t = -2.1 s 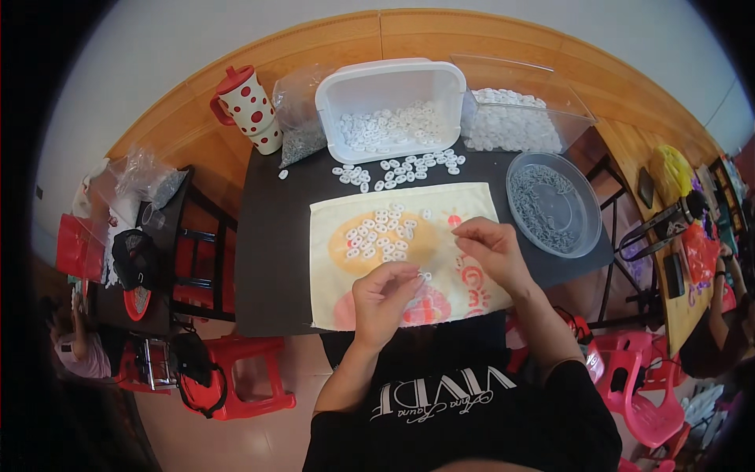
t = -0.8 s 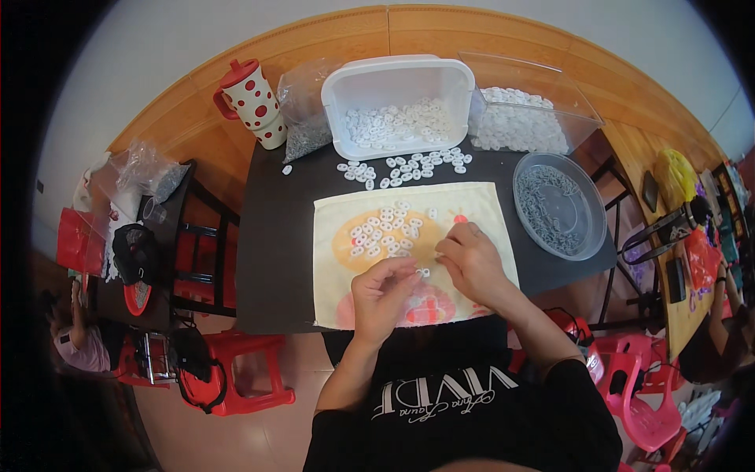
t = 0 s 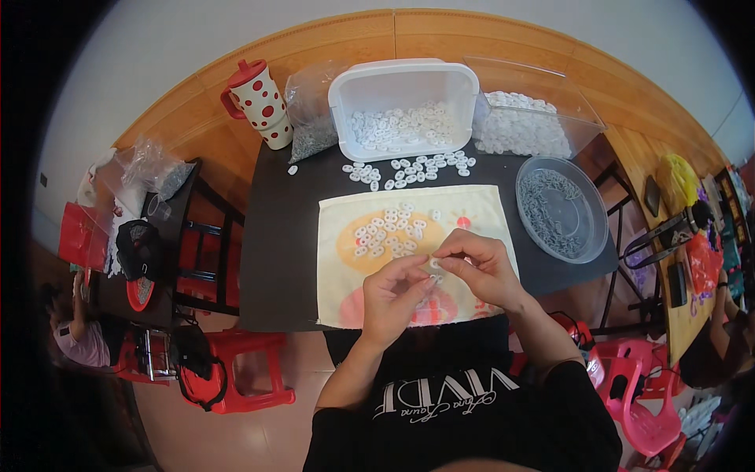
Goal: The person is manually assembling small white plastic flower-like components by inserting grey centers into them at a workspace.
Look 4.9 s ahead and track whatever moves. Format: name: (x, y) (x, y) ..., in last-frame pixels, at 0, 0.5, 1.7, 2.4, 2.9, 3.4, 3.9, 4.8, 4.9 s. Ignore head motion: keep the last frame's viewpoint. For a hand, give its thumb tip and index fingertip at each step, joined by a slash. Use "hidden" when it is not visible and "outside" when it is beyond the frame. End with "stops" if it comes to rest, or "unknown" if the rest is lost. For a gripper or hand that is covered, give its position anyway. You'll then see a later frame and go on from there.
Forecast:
white oval plastic cap piece: (435, 262) (434, 270) (432, 277) (434, 278) (436, 278) hidden hidden hidden hidden
left hand: (430, 282)/(427, 256) (430, 280)/(424, 257) (425, 286)/(430, 269) (420, 290)/(427, 281) (427, 288)/(429, 275) (430, 288)/(431, 275) (432, 289)/(432, 276) (435, 282)/(435, 272) (435, 279)/(435, 267)
right hand: (442, 263)/(436, 258) (444, 275)/(432, 265) (447, 287)/(437, 281) (446, 295)/(439, 287) (458, 279)/(450, 274) (498, 135)/(495, 131) (446, 224)/(444, 215) (439, 232)/(427, 221) (441, 228)/(427, 214)

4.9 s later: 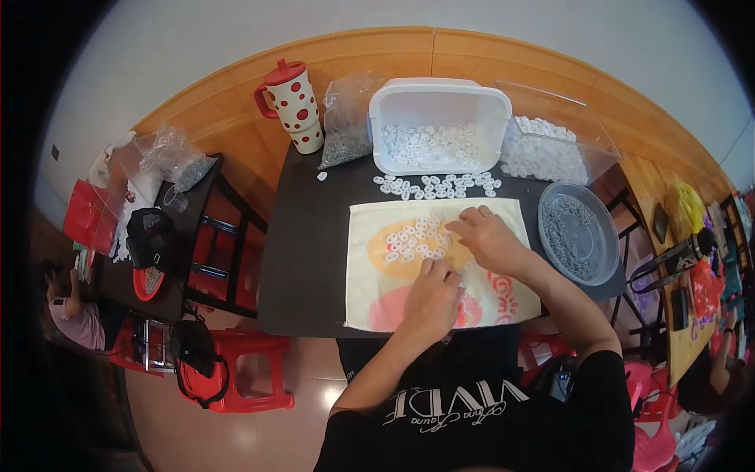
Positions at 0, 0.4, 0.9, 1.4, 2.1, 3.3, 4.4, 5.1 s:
left hand: (458, 294)/(459, 282) (458, 299)/(459, 288) (463, 300)/(463, 290) (462, 300)/(462, 291) (465, 302)/(465, 292) (454, 299)/(454, 292) (455, 278)/(459, 271) (462, 291)/(463, 272)
right hand: (465, 245)/(453, 231) (447, 196)/(436, 184) (426, 159)/(422, 154) (438, 138)/(427, 134) (439, 129)/(432, 124) (496, 244)/(488, 238) (581, 241)/(577, 236) (538, 259)/(537, 255)

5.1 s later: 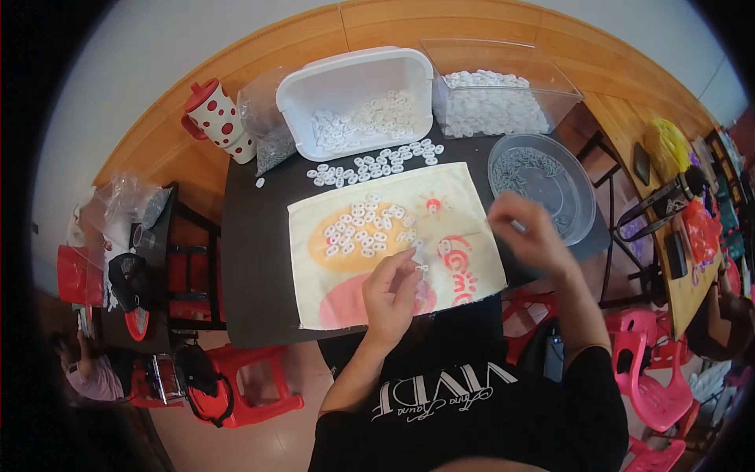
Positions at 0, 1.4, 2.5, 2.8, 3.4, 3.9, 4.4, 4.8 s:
white oval plastic cap piece: (444, 248) hidden (447, 249) (451, 253) (458, 261) (463, 267) (422, 253) (422, 258)
right hand: (496, 227)/(494, 223) (428, 274)/(429, 268) (459, 254)/(451, 246) (454, 259)/(441, 253) (460, 269)/(447, 257) (471, 270)/(468, 267) (431, 256)/(427, 251) (431, 262)/(428, 255)

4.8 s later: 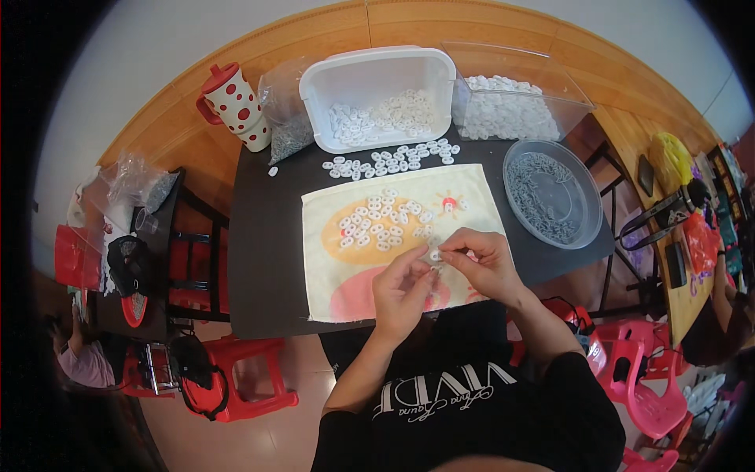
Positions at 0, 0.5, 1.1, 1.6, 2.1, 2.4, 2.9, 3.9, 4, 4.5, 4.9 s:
white oval plastic base piece: (434, 268) (433, 267) hidden hidden hidden hidden (526, 48) hidden hidden hidden hidden
white oval plastic cap piece: (435, 255) (434, 262) hidden hidden hidden hidden (526, 48) hidden hidden hidden hidden
left hand: (431, 275)/(427, 246) (431, 274)/(428, 249) (425, 280)/(431, 266) (424, 293)/(429, 282) (427, 297)/(432, 283) (427, 291)/(430, 281) (425, 282)/(430, 266) (417, 286)/(425, 259) (400, 280)/(415, 242) (423, 233)/(426, 220) (398, 233)/(402, 221)
right hand: (444, 258)/(441, 251) (443, 265)/(439, 259) (448, 275)/(441, 274) (449, 293)/(439, 288) (448, 293)/(439, 287) (446, 293)/(440, 287) (538, 66)/(536, 63) (452, 217)/(453, 212) (452, 216)/(454, 209) (459, 265)/(465, 260) (460, 265)/(467, 262)

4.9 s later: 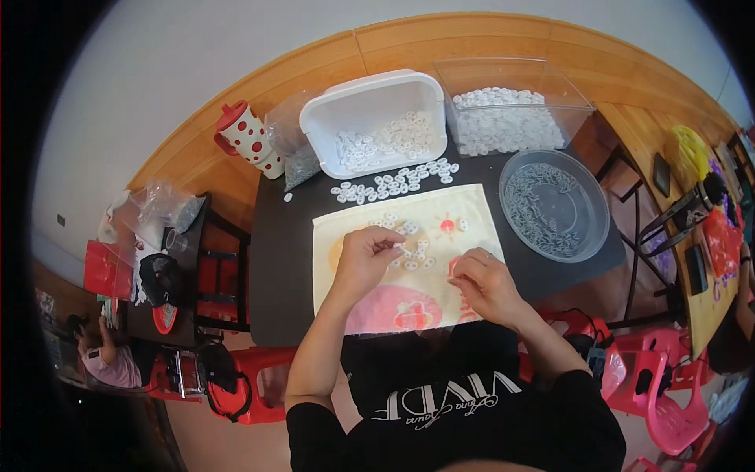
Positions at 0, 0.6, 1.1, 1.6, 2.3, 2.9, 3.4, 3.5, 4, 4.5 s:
white oval plastic base piece: (399, 245) (398, 269) (412, 280) (415, 282) (429, 279) (417, 274) (423, 270) (423, 273) (420, 286) (418, 285)
left hand: (399, 252)/(402, 241) (395, 274)/(398, 259) (408, 287)/(409, 270) (411, 289)/(412, 274) (421, 284)/(425, 270) (411, 276)/(413, 267) (416, 275)/(420, 265) (417, 275)/(420, 265) (415, 290)/(415, 275) (414, 291)/(415, 278)
right hand: (456, 282)/(462, 279) (443, 278)/(444, 275) (423, 274)/(420, 270) (424, 276)/(422, 274) (448, 280)/(444, 272) (578, 231)/(573, 227) (569, 216)/(566, 211) (545, 220)/(544, 217) (435, 282)/(432, 279) (427, 285)/(424, 282)

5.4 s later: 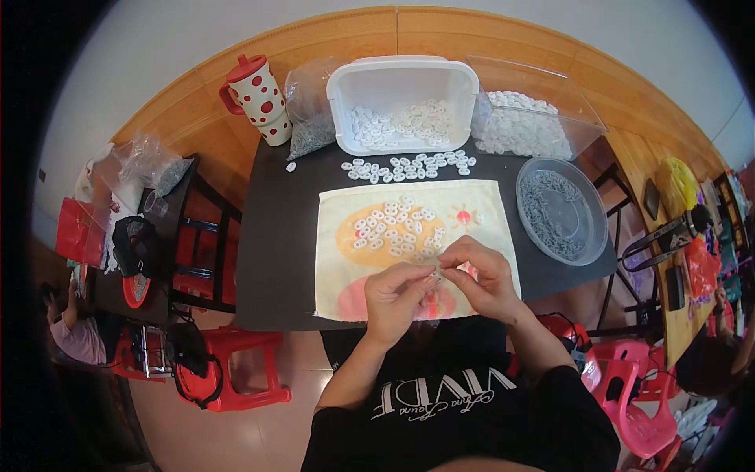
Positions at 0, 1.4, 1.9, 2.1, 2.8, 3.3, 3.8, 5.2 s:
white oval plastic base piece: hidden (376, 266) (380, 263) (390, 262) (421, 273) (425, 277) (429, 277) hidden
right hand: (448, 272)/(442, 263) (419, 270)/(407, 259) (425, 283)/(417, 276) (427, 281)/(423, 269) (429, 294)/(431, 261) (431, 292)/(434, 261) (434, 287)/(441, 265) (436, 295)/(431, 279)

